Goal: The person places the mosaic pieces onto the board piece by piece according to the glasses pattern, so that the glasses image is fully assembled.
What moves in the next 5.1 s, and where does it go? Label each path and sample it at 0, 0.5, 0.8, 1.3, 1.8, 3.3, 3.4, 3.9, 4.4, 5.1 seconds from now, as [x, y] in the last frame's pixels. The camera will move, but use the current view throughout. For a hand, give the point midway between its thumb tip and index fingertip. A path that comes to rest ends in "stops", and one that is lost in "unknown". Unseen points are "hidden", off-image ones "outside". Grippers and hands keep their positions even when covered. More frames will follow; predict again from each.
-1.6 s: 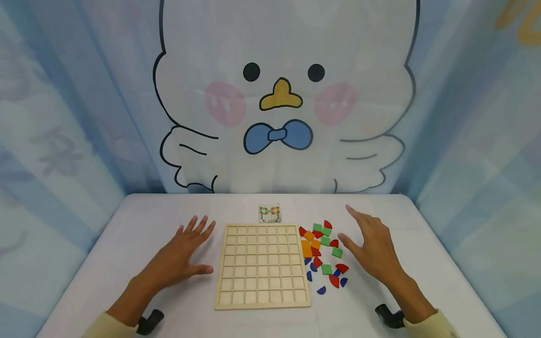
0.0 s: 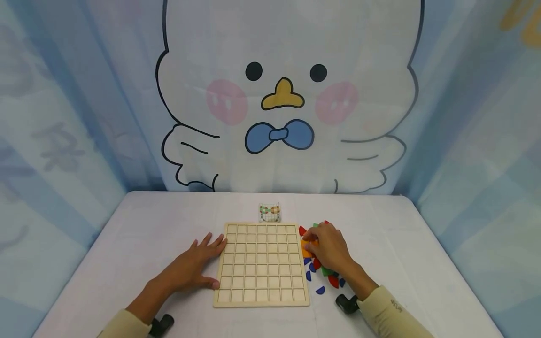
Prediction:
orange square tile: [304, 243] [305, 240] [296, 240] [293, 240] [292, 247] stops
red quarter-circle tile: [302, 230] [302, 230] [302, 230] hidden hidden [303, 232] [303, 233] [301, 231] [293, 235] [291, 237]
right hand: [305, 242] [306, 238] [298, 237] [294, 236] [294, 243] [304, 228] [306, 229] [304, 230] [296, 233] [295, 233]

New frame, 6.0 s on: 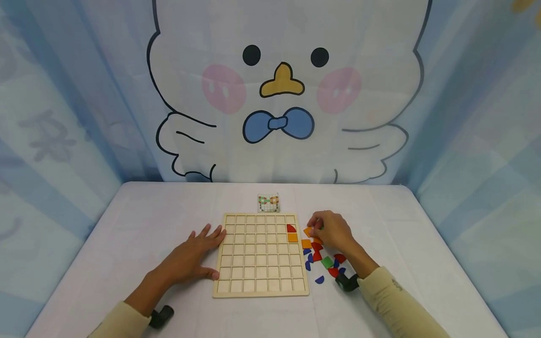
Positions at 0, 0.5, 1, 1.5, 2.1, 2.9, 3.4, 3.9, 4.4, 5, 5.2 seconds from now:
orange square tile: [309, 232] [305, 229] [290, 227] [281, 228] stops
red quarter-circle tile: [327, 214] [327, 214] [327, 214] [327, 214] [327, 214] [327, 214] [326, 213] [327, 211] [313, 210] [291, 215] [282, 219]
right hand: [310, 229] [308, 226] [293, 223] [284, 224] [286, 223] [320, 212] [328, 210] [324, 211] [312, 210] [292, 214] [284, 217]

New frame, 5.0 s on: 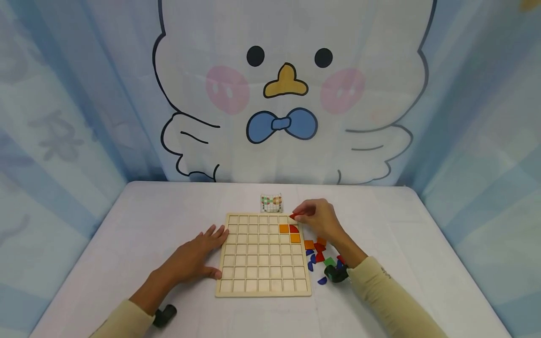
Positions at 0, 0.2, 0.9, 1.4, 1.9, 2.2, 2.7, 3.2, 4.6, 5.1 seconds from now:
red quarter-circle tile: [294, 215] [285, 220] [275, 229] stops
orange square tile: [309, 245] [309, 245] [309, 245] [309, 245] [309, 245] [309, 245] [309, 245] [309, 244] [276, 237] [273, 238]
right hand: [295, 214] [287, 218] [274, 225] [275, 226] [289, 219] [303, 221] [311, 234] [311, 243] [279, 235] [276, 234]

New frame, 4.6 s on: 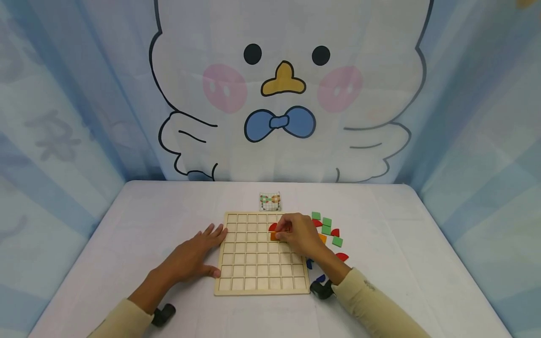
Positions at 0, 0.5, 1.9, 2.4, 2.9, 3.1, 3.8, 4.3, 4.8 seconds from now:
red quarter-circle tile: [317, 223] [317, 223] [316, 220] [316, 220] [316, 222] [311, 225] [297, 224] [284, 235] [272, 242]
right hand: [277, 233] [274, 233] [315, 220] [315, 220] [312, 224] [308, 224] [298, 225] [287, 233] [276, 240]

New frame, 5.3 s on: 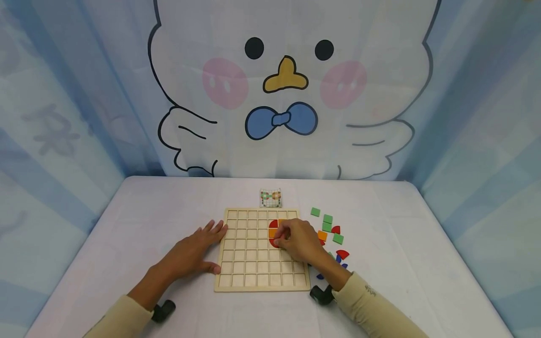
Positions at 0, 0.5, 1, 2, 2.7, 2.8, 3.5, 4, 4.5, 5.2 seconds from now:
orange square tile: [322, 236] [322, 236] [321, 236] [319, 235] [306, 233] [302, 233] [285, 239] stops
right hand: [277, 239] [283, 235] [308, 228] [320, 234] [310, 230] [306, 231] [288, 236] [287, 239] [287, 240] [309, 228]

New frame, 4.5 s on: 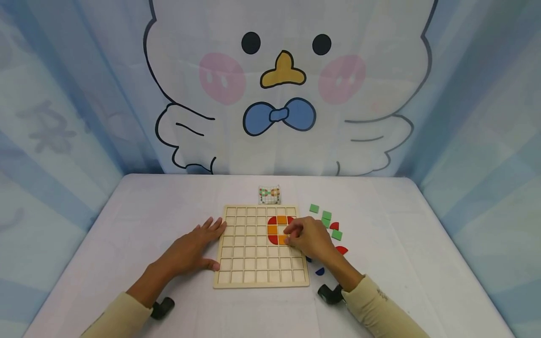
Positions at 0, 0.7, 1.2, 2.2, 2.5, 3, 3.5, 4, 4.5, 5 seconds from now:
red quarter-circle tile: [335, 225] [335, 225] [334, 225] [333, 229] [327, 226] [307, 234] [293, 239] stops
right hand: [286, 237] [308, 225] [331, 221] [333, 229] [328, 226] [309, 230] [296, 235] [294, 236] [301, 233] [312, 237]

